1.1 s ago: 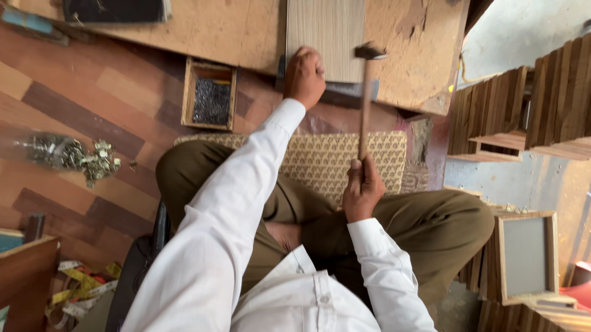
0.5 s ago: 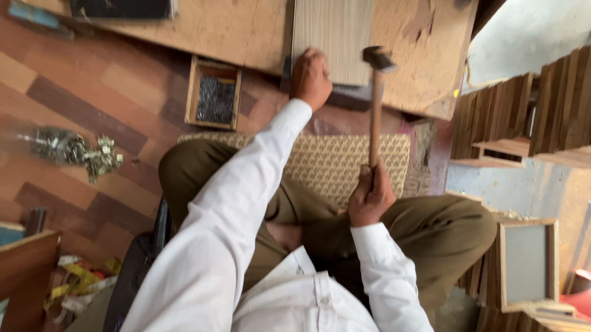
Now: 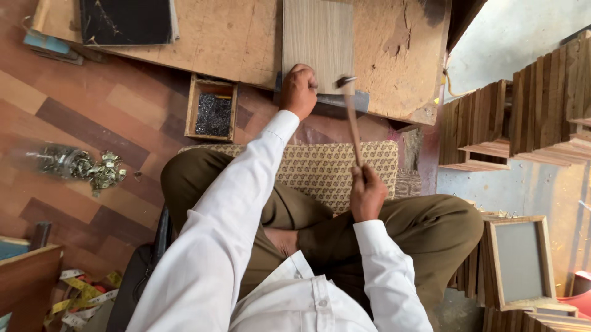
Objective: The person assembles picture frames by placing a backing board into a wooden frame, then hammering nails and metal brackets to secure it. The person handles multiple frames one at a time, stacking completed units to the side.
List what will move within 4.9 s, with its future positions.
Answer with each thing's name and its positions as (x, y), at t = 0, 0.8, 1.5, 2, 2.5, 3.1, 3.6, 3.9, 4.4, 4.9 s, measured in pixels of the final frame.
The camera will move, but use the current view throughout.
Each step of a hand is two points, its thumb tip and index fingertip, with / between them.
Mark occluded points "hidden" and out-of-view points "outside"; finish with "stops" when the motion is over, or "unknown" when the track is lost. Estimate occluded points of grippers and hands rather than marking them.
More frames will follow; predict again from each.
wooden-handled hammer: (354, 131) (370, 152) stops
frame with wood-grain backing: (318, 46) (382, 92) (516, 257) (530, 261) stops
empty wooden frame: hidden outside outside outside outside (319, 64) (333, 70) (307, 57) (308, 65) (309, 66)
black marble-patterned backing board: (127, 18) (127, 18) (127, 18) (127, 18) (127, 18) (127, 18) (127, 18) (127, 18) outside outside
left hand: (310, 88)/(312, 85) (315, 107)/(316, 98) (300, 139)/(303, 132) (281, 135)/(282, 129) (298, 132)/(299, 127) (287, 108)/(282, 106) (306, 122)/(314, 118) (279, 88)/(276, 87) (175, 33)/(156, 41) (165, 31)/(148, 39)
right hand: (354, 168)/(354, 166) (427, 160)/(409, 142) (486, 263)/(499, 262) (564, 135)/outside (557, 94)/(549, 94) (344, 112)/(346, 97) (316, 115)/(324, 109) (341, 105)/(335, 99) (346, 108)/(349, 89) (364, 126)/(372, 115)

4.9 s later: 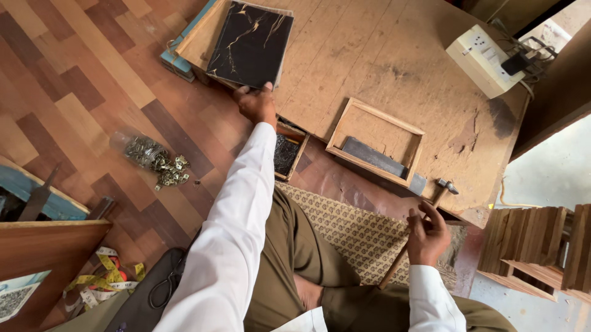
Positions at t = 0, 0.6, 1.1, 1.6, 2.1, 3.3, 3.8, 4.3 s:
black marble-patterned backing board: (250, 44) (251, 46) (248, 48) (244, 46) (238, 42) (328, 118) (366, 147) (366, 158)
left hand: (267, 81)/(251, 83) (268, 84)/(242, 82) (265, 81)/(241, 85) (246, 87)/(242, 85) (238, 81)/(233, 81) (302, 112)/(300, 109) (325, 130)/(326, 128) (323, 133)/(321, 131)

